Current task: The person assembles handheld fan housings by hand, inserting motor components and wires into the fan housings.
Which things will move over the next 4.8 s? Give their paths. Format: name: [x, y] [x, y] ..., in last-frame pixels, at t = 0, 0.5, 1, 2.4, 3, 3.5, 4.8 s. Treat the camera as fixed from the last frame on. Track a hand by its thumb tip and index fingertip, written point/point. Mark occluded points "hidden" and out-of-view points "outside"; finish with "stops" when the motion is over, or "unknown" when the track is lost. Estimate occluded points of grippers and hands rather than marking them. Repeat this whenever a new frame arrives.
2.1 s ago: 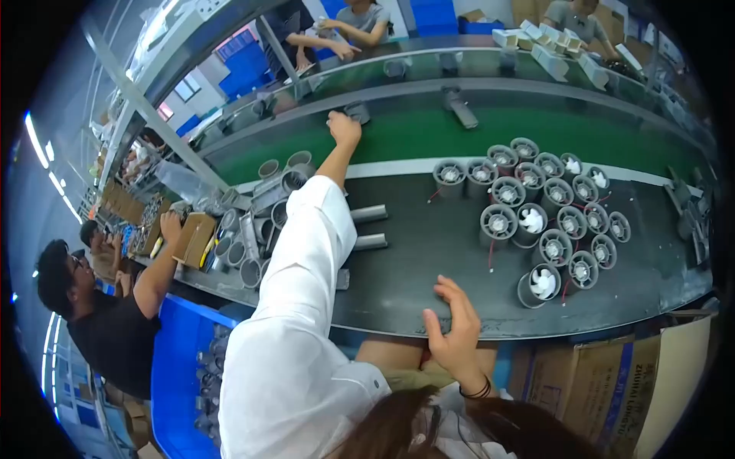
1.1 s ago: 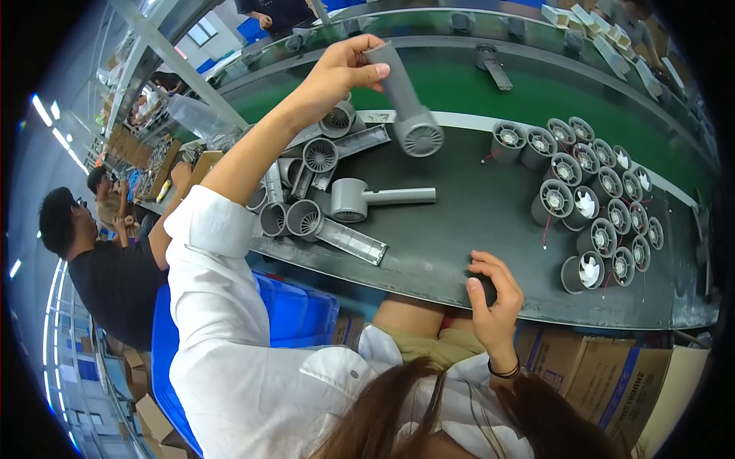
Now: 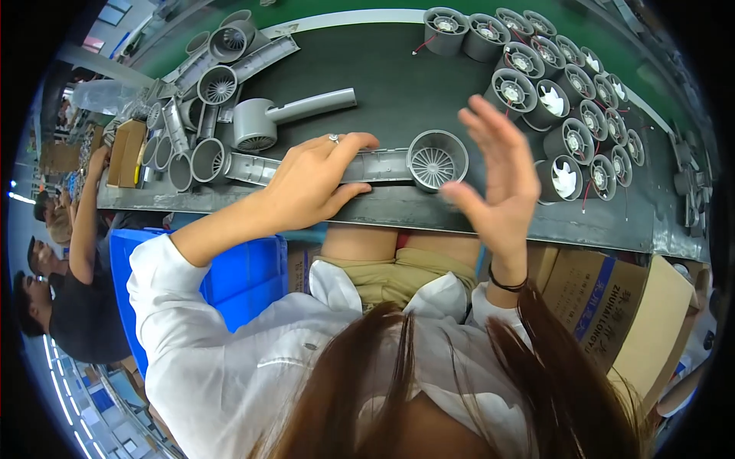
gray fan housing with handle: [400, 164] [396, 191] [397, 176] [390, 163] [390, 163] [390, 163] [423, 174]
gray cylindrical fan motor with red wire: [510, 93] [503, 95] [469, 124] [507, 196] [473, 197] [468, 187] [465, 167]
left hand: [364, 187]/[372, 149] [349, 187]/[368, 166] [356, 202]/[372, 161] [428, 204]/[426, 220] [407, 214]/[398, 226] [412, 214]/[396, 221] [419, 197]/[416, 173]
right hand: [442, 182]/[484, 106] [497, 116]/[500, 76] [504, 154]/[458, 110] [472, 231]/[501, 185] [439, 237]/[476, 201] [441, 226]/[469, 185] [454, 195]/[450, 159]

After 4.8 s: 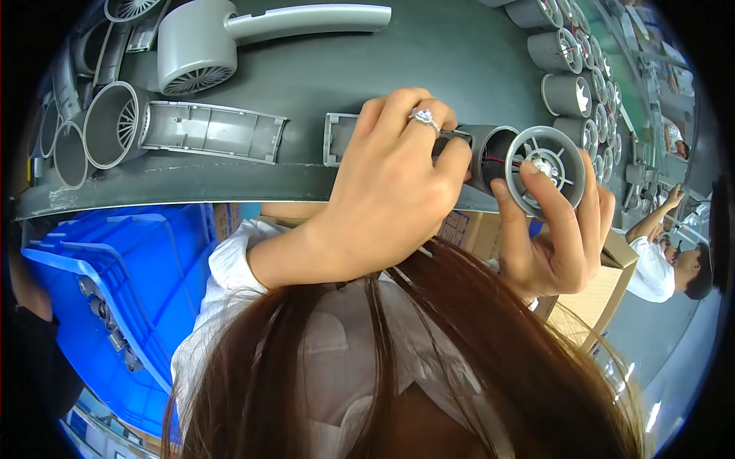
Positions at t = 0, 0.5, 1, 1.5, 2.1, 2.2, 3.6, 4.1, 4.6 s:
gray fan housing with handle: [450, 143] [444, 141] [418, 130] [410, 122] [409, 128] [410, 128] [414, 155] [437, 151] [433, 177]
gray cylindrical fan motor with red wire: [537, 170] [539, 166] [529, 151] [519, 145] [516, 150] [516, 150] [500, 167] [500, 169] [496, 198]
left hand: [442, 173]/[453, 147] [444, 161]/[448, 140] [443, 137]/[440, 137] [443, 131]/[441, 128] [451, 136]/[437, 134] [450, 137]/[436, 135] [419, 188]/[434, 182] [404, 172]/[411, 173] [404, 185]/[395, 195]
right hand: [499, 185]/[528, 158] [494, 181]/[527, 158] [499, 170]/[530, 143] [513, 180]/[538, 139] [500, 164]/[531, 141] [499, 167]/[531, 144] [483, 203]/[527, 129] [482, 194]/[516, 117] [451, 240]/[518, 144]

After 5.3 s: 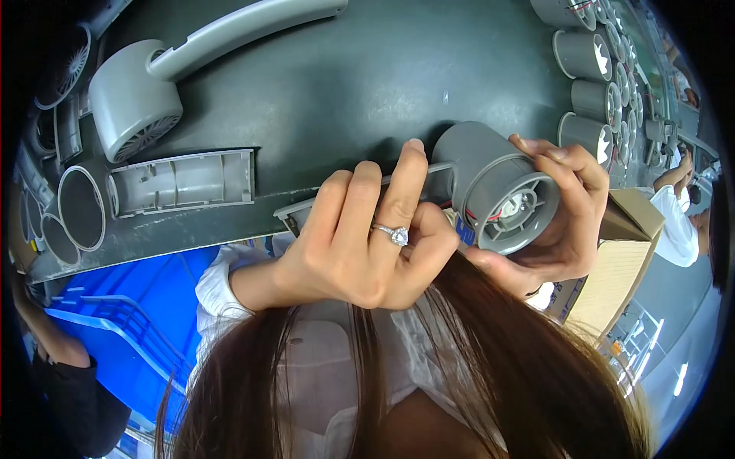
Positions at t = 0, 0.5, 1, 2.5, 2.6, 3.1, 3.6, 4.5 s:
gray fan housing with handle: [436, 181] [415, 173] [417, 170] [442, 169] [432, 165] [414, 178] [407, 176] [374, 168]
gray cylindrical fan motor with red wire: [512, 209] [489, 170] [485, 165] [504, 168] [500, 162] [508, 161] [502, 156] [428, 146]
left hand: [401, 190]/[389, 210] [393, 194]/[377, 202] [395, 204]/[399, 192] [415, 194]/[430, 181] [416, 190]/[433, 177] [423, 185]/[426, 173] [415, 180]/[414, 175] [361, 195]/[346, 180]
right hand: [447, 261]/[537, 148] [452, 220]/[507, 120] [452, 202]/[501, 116] [469, 205]/[513, 93] [471, 207]/[512, 90] [484, 189]/[528, 91] [482, 179]/[524, 88] [397, 180]/[457, 91]

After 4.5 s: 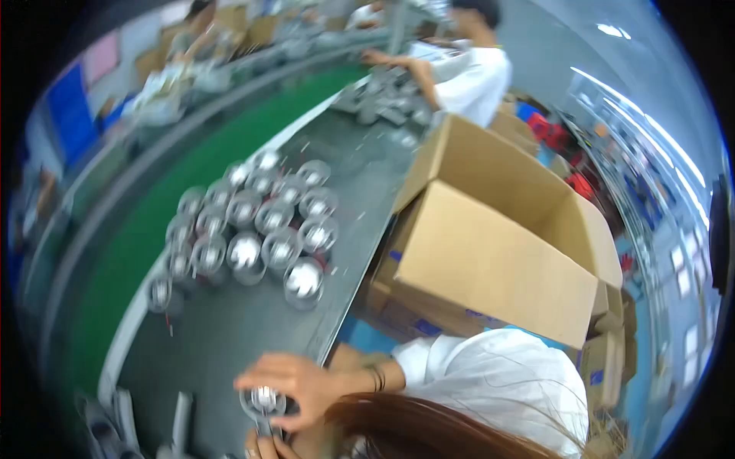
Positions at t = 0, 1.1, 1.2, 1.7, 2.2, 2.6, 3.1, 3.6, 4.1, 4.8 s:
gray fan housing with handle: [265, 422] [278, 419] [279, 420] [257, 410] [252, 397] [259, 388] [252, 394] [84, 295] [76, 311] [76, 311]
gray cylindrical fan motor with red wire: [264, 399] [270, 419] [269, 415] [218, 439] [216, 419] [222, 398] [208, 405] [75, 293] [74, 381] [74, 381]
left hand: [282, 431]/[270, 432] [282, 436]/[281, 438] [281, 438]/[281, 439] [272, 431]/[265, 438] [266, 421]/[260, 430] [271, 415]/[266, 422] [258, 421]/[252, 428] [75, 301]/[77, 307] [126, 351]/[108, 320] [182, 405]/[169, 388]
right hand: [278, 417]/[241, 378] [271, 402]/[251, 388] [273, 405]/[253, 390] [254, 385]/[227, 363] [258, 362]/[226, 342] [258, 354]/[231, 341] [250, 352]/[223, 343] [247, 360]/[225, 342] [250, 360]/[231, 344] outside

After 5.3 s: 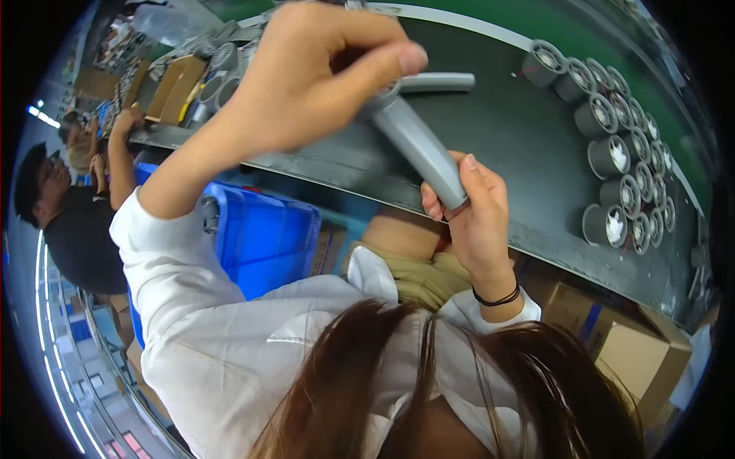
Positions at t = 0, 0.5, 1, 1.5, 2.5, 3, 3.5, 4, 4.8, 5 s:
gray fan housing with handle: [396, 120] [556, 141] [549, 188] [484, 219] [496, 201] [502, 158] [480, 150] stops
gray cylindrical fan motor with red wire: [605, 225] [605, 225] [604, 220] [555, 203] [572, 206] [593, 206] [563, 199] [559, 197] [570, 189] [555, 191]
left hand: [409, 63]/[395, 72] [567, 177]/[559, 169] [520, 209]/[533, 177] [468, 196]/[475, 180] [486, 228]/[502, 183] [496, 187]/[501, 147] [541, 244]/[564, 155] [506, 211]/[549, 150] [505, 179]/[511, 166] [502, 190]/[511, 189]
right hand: [467, 151]/[426, 157] [530, 210]/[500, 204] [588, 221]/[622, 214] [544, 208]/[561, 191] [554, 219]/[590, 182] [569, 215]/[614, 185] [531, 218]/[561, 204] [528, 235]/[577, 153] [558, 200]/[577, 142] [538, 204]/[553, 158]

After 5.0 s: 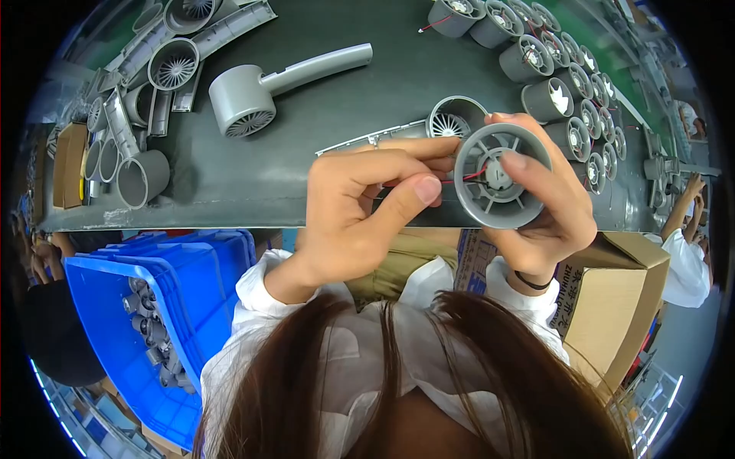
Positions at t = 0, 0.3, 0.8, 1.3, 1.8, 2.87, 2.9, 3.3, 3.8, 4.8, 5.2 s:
gray fan housing with handle: [413, 132] [413, 132] [413, 132] [413, 132] [413, 132] [405, 140] [403, 141] [407, 140] [407, 144] [404, 139] [396, 136]
gray cylindrical fan motor with red wire: [502, 176] [508, 181] [517, 197] [519, 195] [508, 194] [484, 130] stops
left hand: [434, 191]/[446, 184] [436, 196]/[452, 193] [439, 199]/[449, 204] [439, 201]/[455, 208] [446, 180]/[434, 197] [403, 169]/[407, 138] [400, 167]/[405, 140] [427, 165]/[425, 137] [426, 166]/[426, 142] [426, 148]/[416, 140] [421, 147]/[413, 139]
right hand: [481, 192]/[497, 143] [475, 206]/[490, 167] [469, 236]/[517, 201] [481, 208]/[514, 181] [463, 209]/[495, 181] [495, 160]/[475, 135] [492, 161]/[471, 135] [480, 158]/[467, 133] [479, 160]/[472, 131] [481, 168]/[492, 127] [474, 167]/[492, 144]

